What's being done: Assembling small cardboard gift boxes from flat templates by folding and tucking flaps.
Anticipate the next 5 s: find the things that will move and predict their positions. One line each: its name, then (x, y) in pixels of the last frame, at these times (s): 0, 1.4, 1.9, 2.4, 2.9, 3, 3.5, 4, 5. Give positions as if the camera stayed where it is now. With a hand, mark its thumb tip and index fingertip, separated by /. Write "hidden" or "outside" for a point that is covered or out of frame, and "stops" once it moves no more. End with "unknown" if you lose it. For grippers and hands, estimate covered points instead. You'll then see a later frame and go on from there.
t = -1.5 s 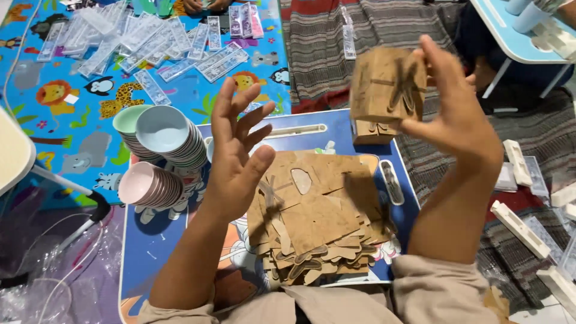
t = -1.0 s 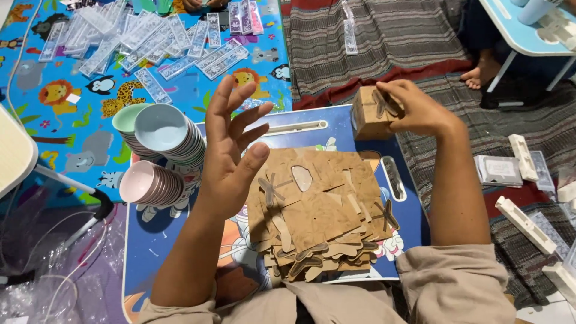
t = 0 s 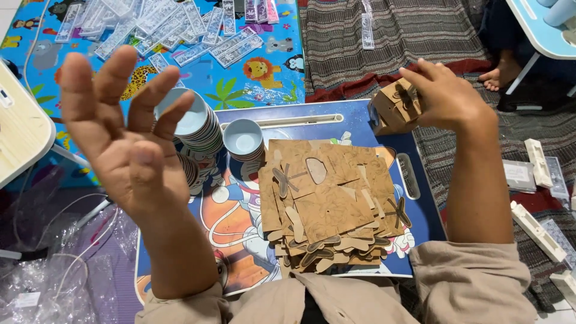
left hand: (147, 142)/(76, 70) outside (4, 224)/outside (74, 189)/outside (339, 206)/(300, 128) (323, 207)/(282, 121) (52, 314)/outside outside outside
right hand: (418, 123)/(401, 68) (384, 82)/(412, 57) (397, 137)/(410, 85) (328, 203)/(314, 124) (311, 38)/(257, 26) (319, 76)/(262, 54) (412, 275)/(379, 188) (416, 247)/(395, 173) (438, 258)/(407, 188)

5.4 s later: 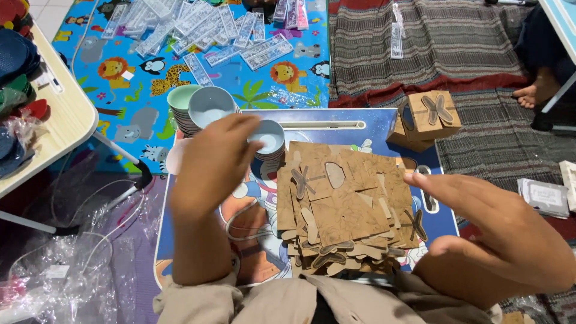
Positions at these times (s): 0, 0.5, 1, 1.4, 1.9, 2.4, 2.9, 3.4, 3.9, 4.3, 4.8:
cardboard gift box template with window: (340, 198) (347, 201) (355, 197) (377, 206) (379, 228) (378, 229) (384, 234) (385, 225) (398, 190) (397, 190) (404, 192)
left hand: (259, 146)/(266, 127) (344, 194)/(344, 156) (337, 180)/(344, 175) (344, 194)/(367, 188) (361, 215)/(372, 215) (362, 216)/(368, 211) (363, 228)/(369, 232) (362, 220)/(366, 217) (348, 219)/(366, 152) (364, 209)/(359, 127) (367, 210)/(369, 138)
right hand: (432, 251)/(415, 177) (432, 251)/(413, 179) (429, 241)/(415, 169) (430, 207)/(423, 163) (414, 230)/(399, 191) (410, 255)/(379, 196) (410, 251)/(382, 197) (400, 232)/(379, 196) (414, 168)/(418, 161) (427, 152)/(425, 152) (455, 142)/(446, 144)

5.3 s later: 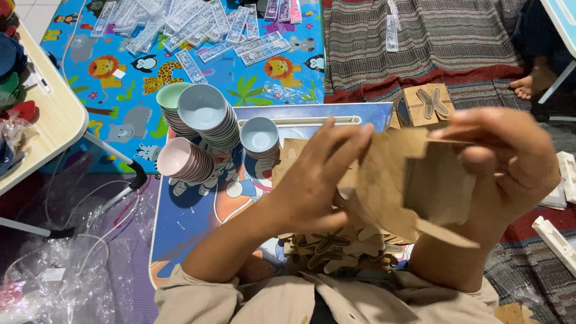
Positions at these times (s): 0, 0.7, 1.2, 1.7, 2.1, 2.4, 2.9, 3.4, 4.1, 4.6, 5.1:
cardboard gift box template with window: (405, 183) (383, 179) (380, 176) (374, 167) (374, 166) (371, 169) (369, 167) (358, 133) (367, 138) (361, 177) (356, 188)
left hand: (362, 204)/(367, 132) (363, 211)/(355, 148) (356, 204)/(365, 158) (352, 200)/(359, 146) (340, 190)/(360, 146) (351, 202)/(356, 145) (341, 194)/(350, 146) (343, 166)/(342, 146) (352, 174)/(357, 148) (344, 234)/(362, 153) (332, 241)/(363, 164)
right hand: (482, 151)/(480, 116) (401, 177)/(407, 163) (388, 197)/(415, 127) (380, 195)/(393, 175) (373, 170)/(418, 119) (370, 156)/(421, 143) (377, 186)/(388, 158) (386, 200)/(396, 174) (393, 183)/(449, 131) (403, 154)/(415, 138) (403, 170)/(403, 183)

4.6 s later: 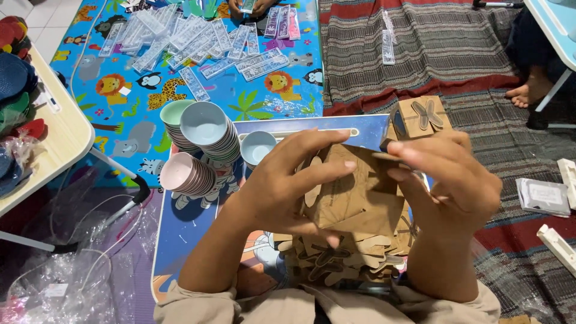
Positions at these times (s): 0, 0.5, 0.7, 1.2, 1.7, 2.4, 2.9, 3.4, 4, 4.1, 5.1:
cardboard gift box template with window: (354, 191) (350, 201) (349, 205) (342, 187) (341, 151) (276, 108) (36, 133) (15, 132) (90, 104) (156, 95) (357, 159)
small light blue bowl: (257, 148) (257, 148) (257, 148) (257, 148) (257, 148) (257, 148) (257, 148) (255, 148) (255, 148) (289, 145) hidden
left hand: (339, 246)/(354, 167) (327, 254)/(355, 178) (326, 259)/(356, 182) (337, 243)/(345, 170) (330, 193)/(316, 131) (270, 155)/(224, 87) (151, 153)/(103, 99) (48, 164)/(46, 105) (28, 150)/(49, 93) (86, 121)/(118, 63) (315, 126)/(338, 108)
right hand: (394, 167)/(404, 152) (395, 183)/(396, 196) (393, 191)/(393, 204) (371, 198)/(370, 192) (358, 200)/(373, 157) (383, 182)/(406, 111) (268, 166)/(259, 154) (266, 162)/(267, 161) (269, 163)/(271, 157) (313, 167)/(315, 156) (373, 168)/(376, 168)

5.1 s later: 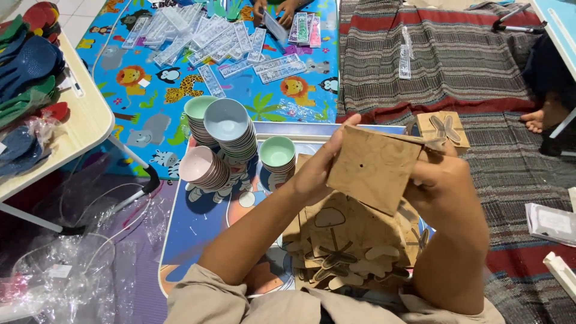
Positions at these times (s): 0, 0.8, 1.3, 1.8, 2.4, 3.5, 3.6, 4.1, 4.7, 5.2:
cardboard gift box template with window: (375, 168) (379, 182) (374, 174) (365, 137) (364, 135) (374, 140) (371, 147) (373, 186) (377, 154) (357, 141)
small light blue bowl: hidden hidden hidden (359, 142) (363, 139) (373, 144) (371, 146) (375, 185) (366, 152) (343, 142)
left hand: (338, 132)/(360, 116) (356, 156)/(367, 124) (351, 146)/(372, 130) (319, 127)/(361, 137) (312, 129)/(361, 136) (337, 136)/(353, 116) (332, 137)/(346, 115) (352, 146)/(380, 142) (329, 131)/(335, 183) (307, 122)/(334, 130)
right hand: (391, 179)/(393, 179) (385, 183)/(386, 171) (381, 170)/(389, 160) (455, 153)/(467, 107) (456, 178)/(547, 111) (375, 189)/(413, 101) (376, 203)/(399, 116) (395, 174)/(398, 166) (401, 144)/(431, 99) (385, 134)/(396, 104)

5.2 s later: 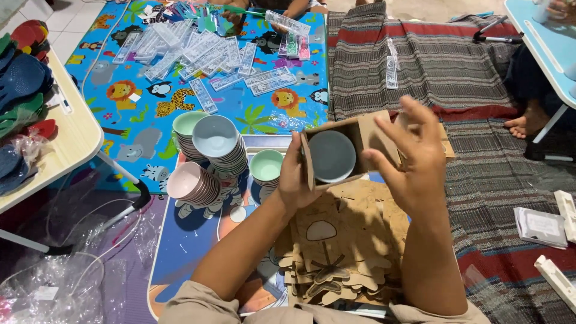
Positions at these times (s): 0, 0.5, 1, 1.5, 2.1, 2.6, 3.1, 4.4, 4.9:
cardboard gift box template with window: (345, 153) (359, 184) (360, 181) (346, 171) (353, 163) (332, 136) (366, 152) (366, 176) (372, 188)
small light blue bowl: (329, 156) (336, 180) (339, 180) (354, 173) (343, 163) (333, 135) (352, 175) hidden hidden
left hand: (296, 135)/(323, 142) (328, 151)/(355, 139) (333, 153)/(354, 137) (311, 140)/(352, 145) (303, 134)/(352, 142) (287, 133)/(328, 119) (351, 204)/(331, 116) (347, 195)/(351, 190) (336, 216)/(337, 217)
right hand: (370, 147)/(379, 118) (370, 177)/(383, 183) (368, 160)/(380, 166) (370, 157)/(363, 156) (482, 135)/(505, 108) (345, 185)/(357, 144) (365, 188)/(376, 163) (385, 200)/(380, 159) (408, 193)/(411, 127)

